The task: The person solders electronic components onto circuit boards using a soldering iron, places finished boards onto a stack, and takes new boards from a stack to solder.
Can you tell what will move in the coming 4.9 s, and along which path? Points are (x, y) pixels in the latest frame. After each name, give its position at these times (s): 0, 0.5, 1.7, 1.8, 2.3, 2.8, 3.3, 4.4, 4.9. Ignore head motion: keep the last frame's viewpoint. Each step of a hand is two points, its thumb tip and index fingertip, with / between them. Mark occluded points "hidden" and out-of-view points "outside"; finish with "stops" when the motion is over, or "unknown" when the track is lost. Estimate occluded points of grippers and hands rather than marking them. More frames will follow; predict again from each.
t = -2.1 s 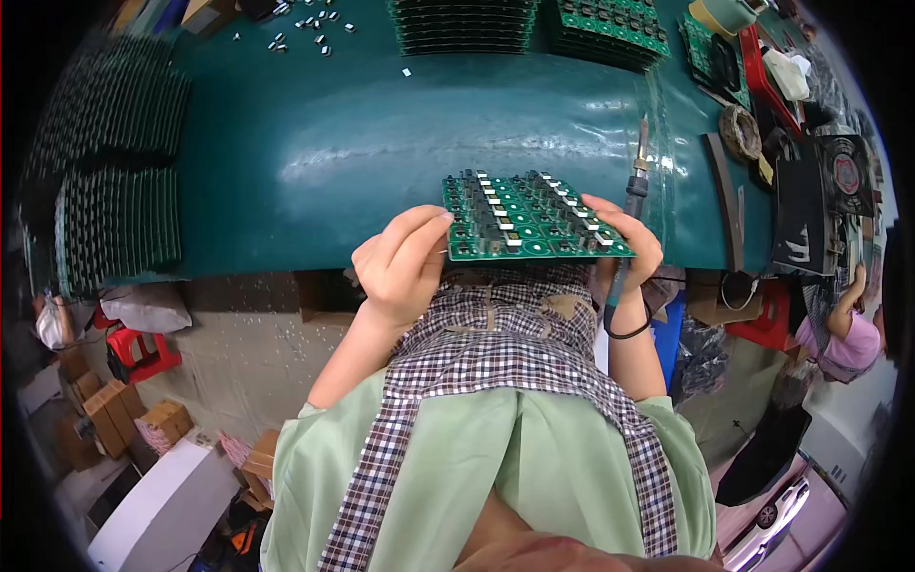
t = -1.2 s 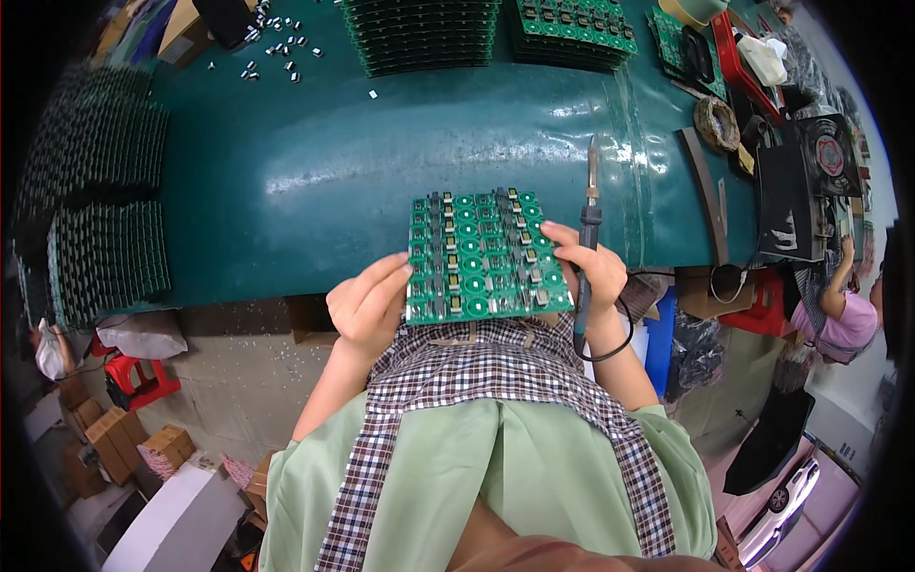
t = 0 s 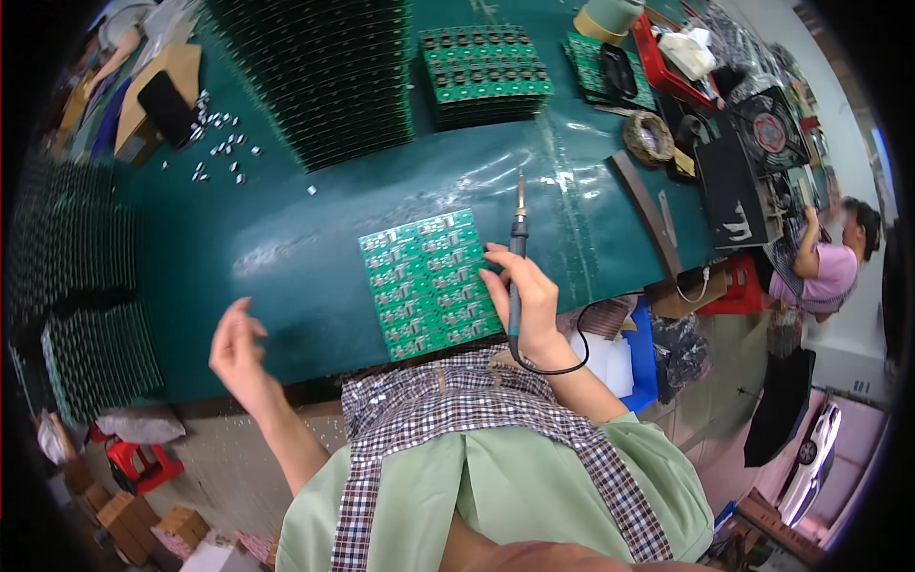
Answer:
soldering iron: (518, 250) (622, 185) (523, 278) (523, 278) (521, 278) (531, 287) (524, 295) (526, 310) (528, 322)
thin solder wire: hidden hidden (353, 324) (353, 324) (356, 326) (356, 331) (361, 342) (368, 351) (370, 354)
left hand: (240, 312)/(245, 298) (325, 195)/(321, 179) (435, 249)/(430, 247) (435, 250)/(430, 247) (439, 249)/(436, 244) (443, 263)/(437, 254) (441, 268)/(439, 256) (442, 284)/(443, 272) (447, 291)/(448, 281)
right hand: (486, 274)/(491, 255) (624, 181)/(631, 176) (514, 277)/(517, 263) (514, 277)/(516, 263) (513, 277)/(514, 264) (529, 289)/(531, 277) (519, 294)/(521, 282) (522, 309)/(525, 296) (527, 318)/(528, 308)

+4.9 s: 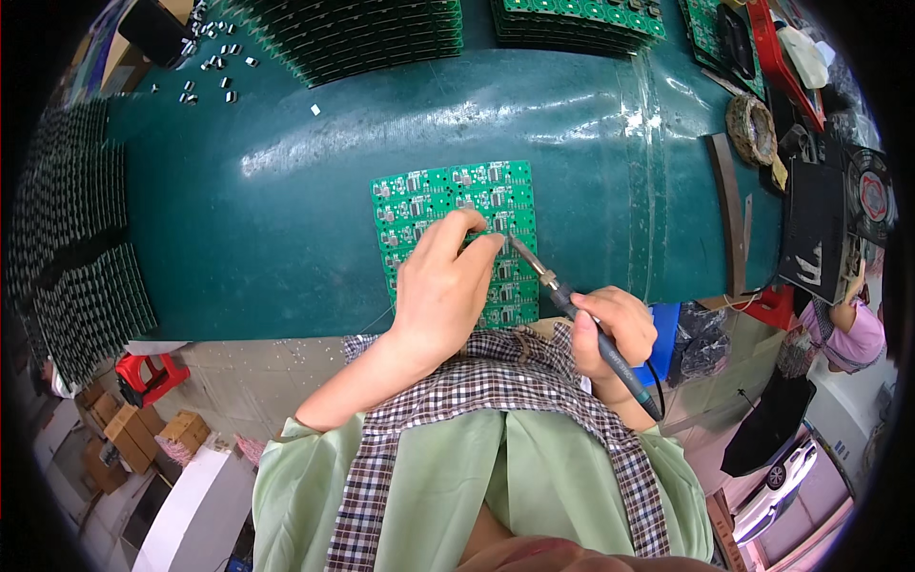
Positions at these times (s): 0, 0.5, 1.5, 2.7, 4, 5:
soldering iron: (576, 315) (578, 321) (584, 340) (577, 338) (581, 359) (579, 372)
left hand: (486, 251)/(490, 240) (488, 260)/(490, 248) (486, 282)/(489, 272) (495, 274)/(494, 269) (491, 296)/(493, 290) (496, 311)/(496, 305)
right hand: (576, 308)/(580, 298) (576, 317)/(581, 306) (583, 336)/(587, 327) (570, 335)/(577, 321) (580, 357)/(586, 346) (582, 370)/(586, 360)

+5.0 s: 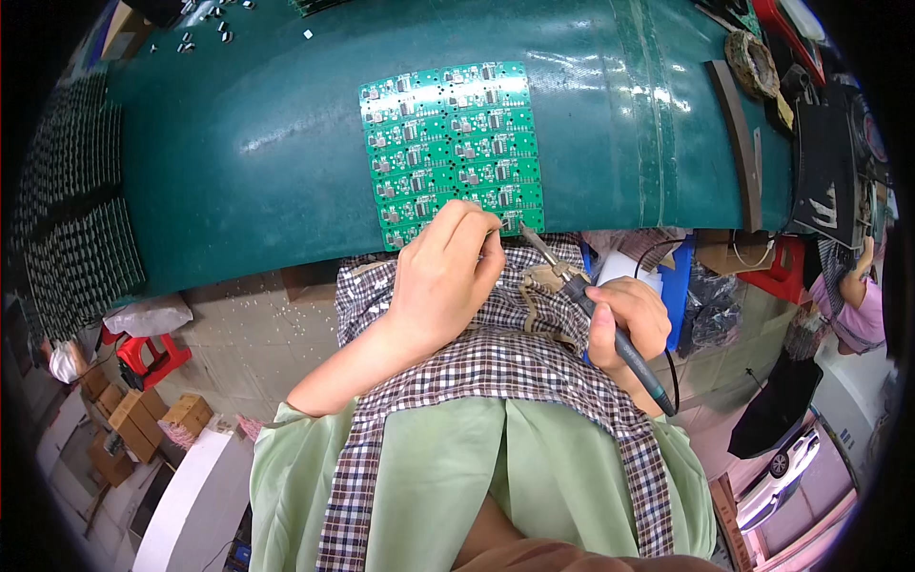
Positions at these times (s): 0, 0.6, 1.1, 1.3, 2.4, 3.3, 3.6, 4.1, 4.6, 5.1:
soldering iron: (589, 305) (585, 308) (592, 301) (608, 302) (548, 148) (551, 173) (548, 172) (558, 200) (548, 208) (556, 224)
thin solder wire: hidden hidden hidden hidden (333, 190) (347, 211) (351, 209) (350, 226) (356, 232) hidden
left hand: (494, 237)/(493, 226) (489, 244)/(502, 230) (406, 231)/(406, 224) (303, 195)/(300, 192) (443, 102)/(436, 97) (447, 124)/(444, 113) (451, 123)/(449, 112) (449, 146)/(446, 133) (450, 150)/(449, 142) (448, 169)/(447, 154)
right hand: (592, 302)/(596, 291) (583, 307)/(587, 296) (593, 302)/(598, 292) (612, 304)/(617, 291) (548, 151)/(554, 133) (553, 177)/(559, 158) (545, 179)/(552, 159) (555, 203)/(566, 185) (543, 214)/(552, 193) (553, 226)/(561, 208)

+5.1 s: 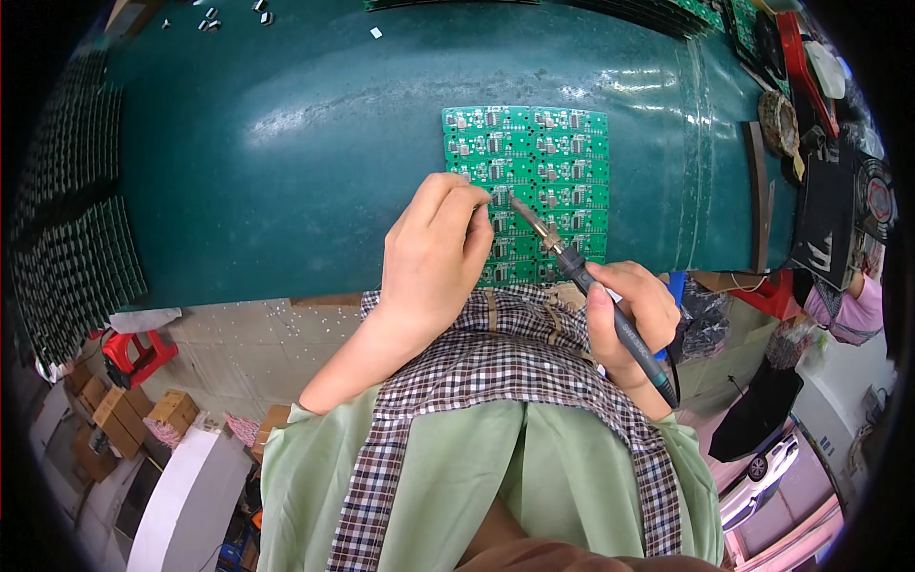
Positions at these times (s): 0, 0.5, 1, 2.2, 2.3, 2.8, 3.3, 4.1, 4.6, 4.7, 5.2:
green circuit board panel: (529, 194) (529, 194) (529, 194) (529, 194) (529, 194) (529, 194) (529, 194) (529, 194) (529, 194) (529, 194) (503, 195)
soldering iron: (588, 283) (573, 291) (578, 286) (574, 319) (577, 326) (568, 326) (572, 345) (570, 342) (593, 331) (618, 310) (772, 164)
thin solder wire: hidden hidden hidden (478, 243) (476, 251) hidden hidden hidden (440, 244) hidden hidden
left hand: (478, 212)/(480, 197) (485, 214)/(487, 203) (474, 234)/(472, 223) (473, 246)/(475, 237) (473, 254)/(475, 245) (472, 252)/(476, 241) (473, 269)/(472, 264) (490, 269)/(494, 263) (449, 246)/(445, 226) (442, 232)/(436, 216) (420, 235)/(410, 214)
right hand: (584, 284)/(595, 269) (569, 294)/(581, 277) (573, 292)/(586, 271) (573, 325)/(581, 310) (577, 329)/(585, 314) (567, 325)/(572, 312) (574, 344)/(578, 331) (573, 338)/(575, 327) (597, 337)/(605, 315) (616, 322)/(629, 299) (763, 160)/(779, 151)

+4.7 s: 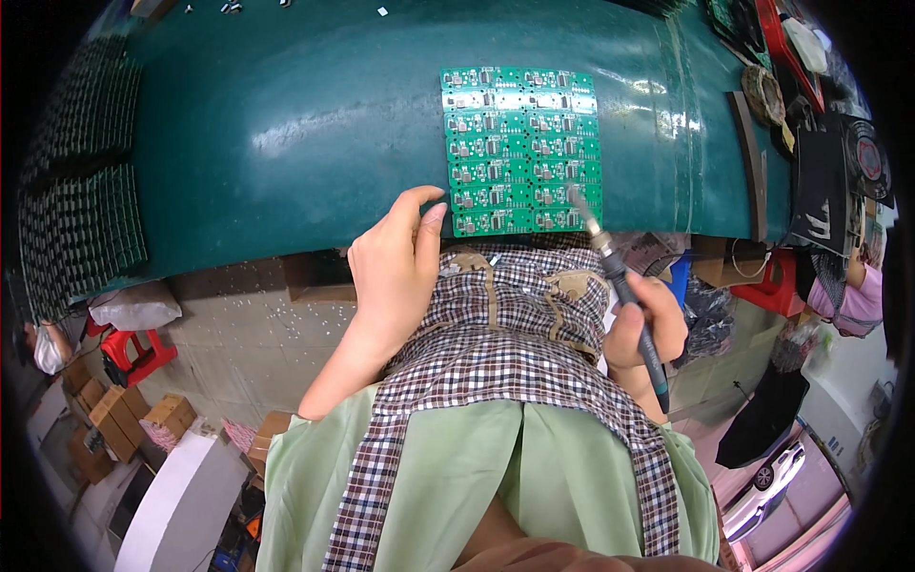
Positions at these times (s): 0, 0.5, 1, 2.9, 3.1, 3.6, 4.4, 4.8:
green circuit board panel: (522, 149) (490, 161) (215, 188) (38, 260) (25, 298) stops
green circuit board panel: hidden outside outside outside outside hidden (521, 196) (530, 199)
soldering iron: (620, 283) (762, 144) (736, 129) outside outside (783, 11) (645, 180) (655, 178)
left hand: (444, 209)/(438, 194) (423, 214)/(413, 194) (191, 234)/(191, 222) (40, 285)/(46, 277) (41, 365)/(36, 354) (172, 301)/(157, 273) (405, 199)/(406, 191) (410, 209)/(418, 197)
right hand: (619, 296)/(631, 272) (753, 141)/(768, 130) (738, 148)/(742, 128) outside outside (756, 8)/outside (598, 189)/(609, 188) (607, 192)/(617, 188)

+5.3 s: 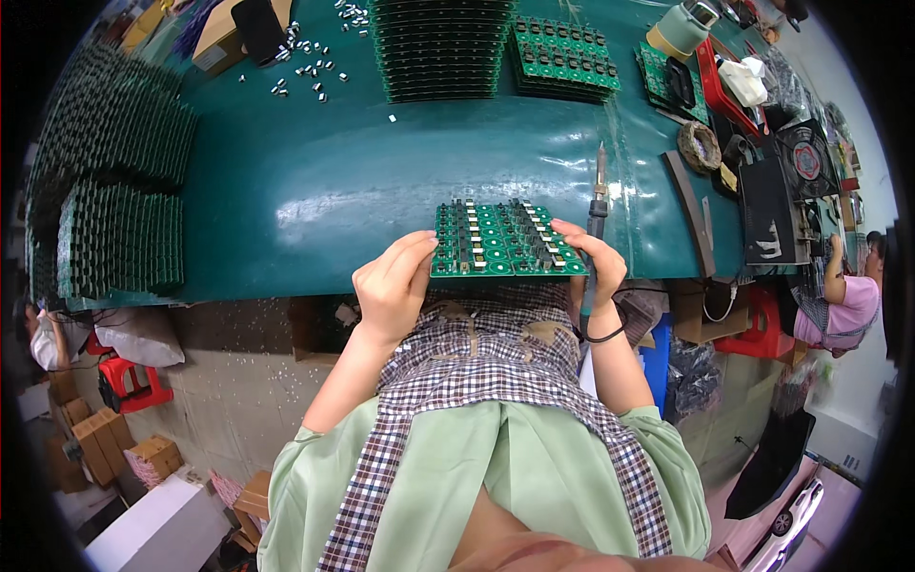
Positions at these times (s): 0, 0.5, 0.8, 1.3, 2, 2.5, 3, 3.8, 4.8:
green circuit board panel: (502, 239) (499, 233) (494, 223) (480, 214) stops
soldering iron: (596, 223) (590, 217) (596, 205) (595, 210) (577, 237) (572, 231) (577, 243) (570, 257) (569, 278)
thin solder wire: hidden hidden hidden hidden (401, 246) (404, 245) (405, 252) (406, 268) (406, 279)
left hand: (427, 249)/(429, 241) (423, 241)/(424, 233) (426, 216)/(419, 213) (306, 200)/(306, 189) (490, 196)/(491, 188) (494, 197)/(492, 189) (495, 204)/(496, 194) (495, 218)/(499, 206) (496, 237)/(496, 228)
right hand: (565, 238)/(569, 235) (557, 235)/(562, 226) (550, 216)/(570, 195) (568, 225)/(582, 198) (577, 235)/(579, 223) (568, 231)/(571, 219) (576, 244)/(577, 230) (567, 255)/(568, 243) (568, 278)/(568, 265)

